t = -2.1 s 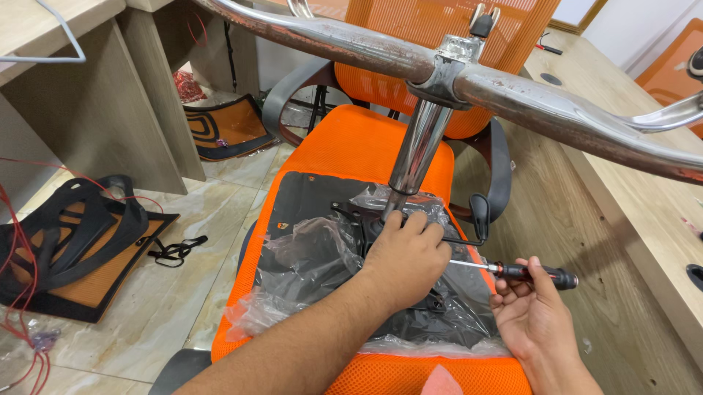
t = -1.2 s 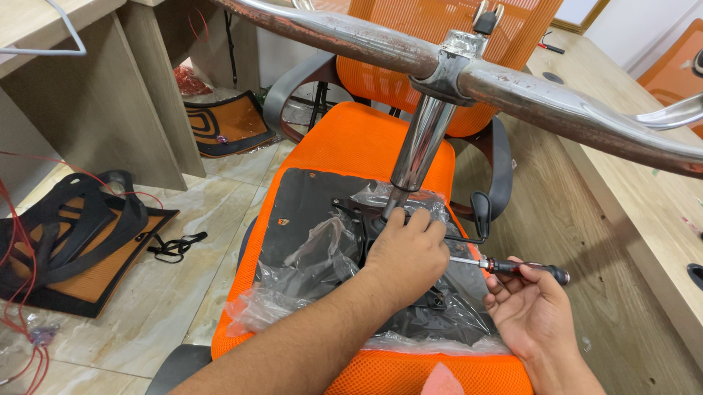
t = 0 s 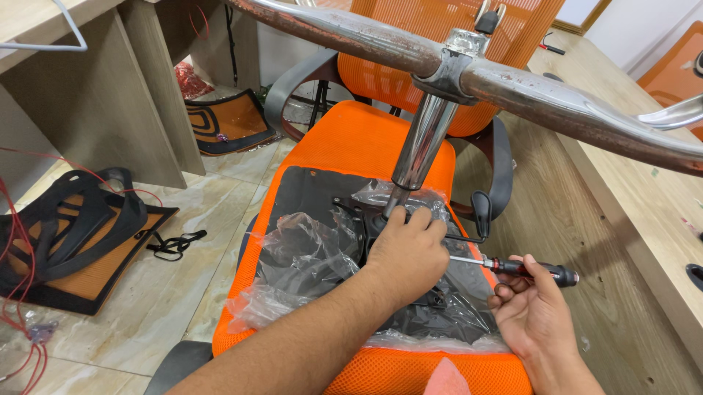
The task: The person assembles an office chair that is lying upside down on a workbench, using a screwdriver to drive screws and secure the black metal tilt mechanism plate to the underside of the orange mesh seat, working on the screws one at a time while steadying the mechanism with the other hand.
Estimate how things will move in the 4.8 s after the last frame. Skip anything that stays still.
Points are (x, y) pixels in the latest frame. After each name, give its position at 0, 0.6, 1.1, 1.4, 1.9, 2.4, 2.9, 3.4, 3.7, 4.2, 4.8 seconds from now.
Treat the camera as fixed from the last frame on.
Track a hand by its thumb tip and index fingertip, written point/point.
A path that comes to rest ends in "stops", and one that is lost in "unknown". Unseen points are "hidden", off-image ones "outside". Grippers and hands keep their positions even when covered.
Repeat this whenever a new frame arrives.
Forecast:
right hand: (530, 255)/(513, 258) (525, 274)/(518, 262) (528, 270)/(517, 260) (532, 268)/(519, 263) (531, 274)/(523, 262) (526, 265)/(517, 260) (526, 257)/(514, 265) (531, 264)/(523, 261) (535, 264)/(523, 262) (526, 267)/(517, 261) (527, 265)/(516, 262)

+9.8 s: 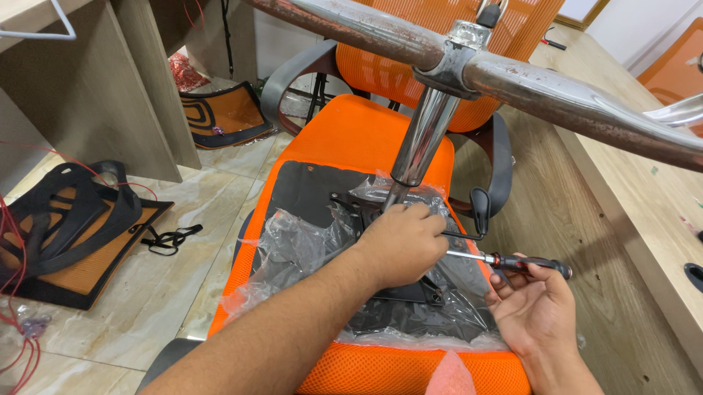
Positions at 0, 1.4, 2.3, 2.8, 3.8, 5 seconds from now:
right hand: (535, 270)/(519, 266) (538, 258)/(519, 264) (535, 255)/(516, 264) (536, 254)/(518, 262) (537, 266)/(520, 258) (532, 265)/(513, 260)

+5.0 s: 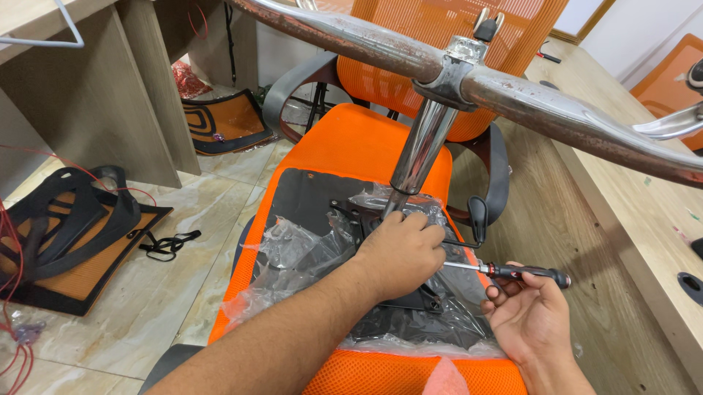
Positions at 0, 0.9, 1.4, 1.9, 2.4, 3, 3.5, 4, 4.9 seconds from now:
black and red screwdriver: (507, 271) (511, 270) (511, 268) (510, 266) (504, 268) (506, 259) (504, 265) (497, 266) (500, 256)
left hand: (426, 265)/(425, 261) (429, 266)/(435, 255) (430, 275)/(442, 253) (431, 270)/(439, 254) (430, 263)/(435, 256) (428, 260)/(432, 256) (426, 262)/(428, 258) (428, 262)/(431, 256) (429, 261)/(435, 256)
right hand: (528, 273)/(510, 268) (528, 270)/(517, 269) (527, 268)/(518, 267) (525, 267)/(517, 263) (518, 266)/(510, 264) (526, 267)/(520, 260) (521, 263)/(507, 260) (518, 265)/(497, 261) (526, 265)/(508, 253)

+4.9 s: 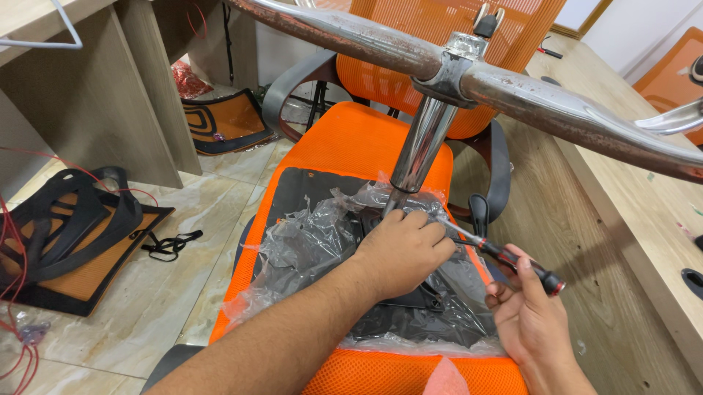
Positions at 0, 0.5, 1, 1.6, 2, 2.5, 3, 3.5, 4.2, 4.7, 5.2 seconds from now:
black and red screwdriver: (501, 253) (522, 276) (506, 258) (494, 259) (489, 272) (490, 260) (486, 267) (481, 267) (486, 266) (498, 257) (491, 263)
right hand: (527, 262)/(509, 250) (560, 267)/(528, 275) (540, 260)/(517, 256) (523, 264)/(505, 254) (515, 265)/(496, 264) (509, 265)/(496, 250) (506, 266)/(495, 262) (495, 267)/(484, 261) (510, 264)/(494, 260) (500, 257)/(504, 245) (493, 258)/(491, 254)

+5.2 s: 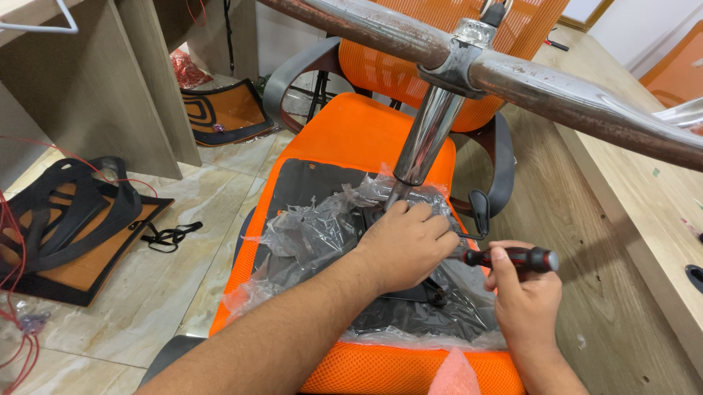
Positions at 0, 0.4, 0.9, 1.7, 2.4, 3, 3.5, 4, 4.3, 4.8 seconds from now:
right hand: (497, 253)/(495, 249) (518, 249)/(508, 249) (516, 249)/(505, 247) (511, 251)/(496, 254) (494, 255)/(497, 254) (478, 257)/(476, 255) (483, 255)/(480, 256) (482, 254)/(478, 254) (486, 252)/(487, 248) (495, 249)/(485, 253)

